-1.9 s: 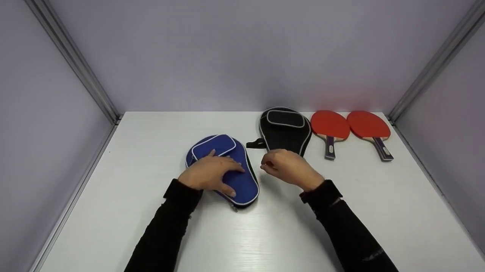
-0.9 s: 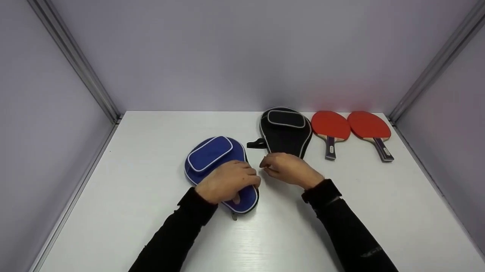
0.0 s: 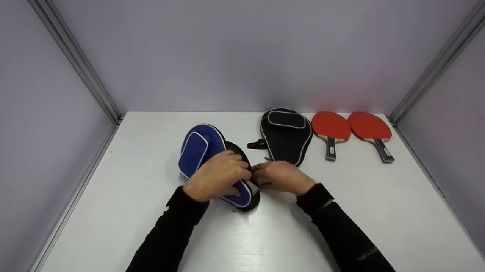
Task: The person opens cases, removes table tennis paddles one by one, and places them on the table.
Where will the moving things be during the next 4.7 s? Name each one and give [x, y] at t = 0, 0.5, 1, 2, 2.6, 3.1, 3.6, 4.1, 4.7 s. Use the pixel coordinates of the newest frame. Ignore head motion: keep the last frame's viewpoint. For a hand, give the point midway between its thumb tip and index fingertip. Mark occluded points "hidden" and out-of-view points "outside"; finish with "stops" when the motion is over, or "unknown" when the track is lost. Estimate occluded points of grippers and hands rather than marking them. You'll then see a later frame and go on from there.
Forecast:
blue paddle case: [218, 166] [216, 160] [211, 154] [205, 148] stops
black table tennis paddle: [242, 163] [242, 163] [242, 163] [242, 163] [242, 163] [242, 163] [231, 134] [233, 132] [238, 127]
left hand: [242, 188] [231, 175] [208, 164] [194, 158] [199, 157] stops
right hand: [258, 186] [260, 183] [257, 176] [248, 173] [245, 169] [240, 160] [230, 161] [238, 156] [250, 137]

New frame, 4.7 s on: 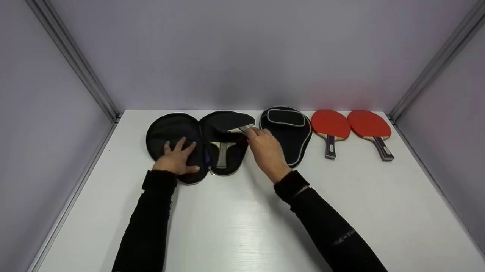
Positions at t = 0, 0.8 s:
right hand: [249, 136] [260, 130]

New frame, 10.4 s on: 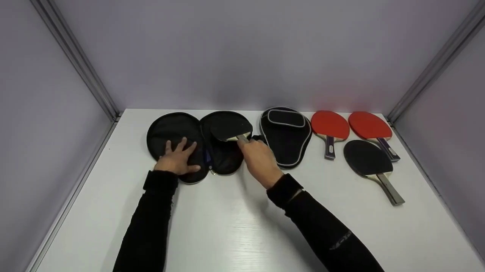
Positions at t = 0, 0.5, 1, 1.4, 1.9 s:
black table tennis paddle: [233, 131] [237, 132] [244, 134] [263, 133] [289, 134]
right hand: [247, 148] [252, 139] [262, 139] [283, 141] [312, 145]

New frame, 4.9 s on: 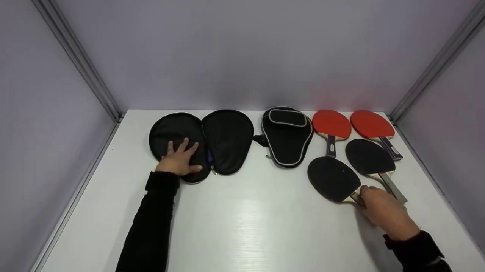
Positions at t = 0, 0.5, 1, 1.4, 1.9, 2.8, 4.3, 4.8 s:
blue paddle case: [204, 144] [204, 143] [205, 146] [207, 151] [207, 151] [209, 152] [223, 148] [229, 147]
right hand: [360, 200] [333, 175] [296, 165] [264, 167] [248, 172] [251, 180] stops

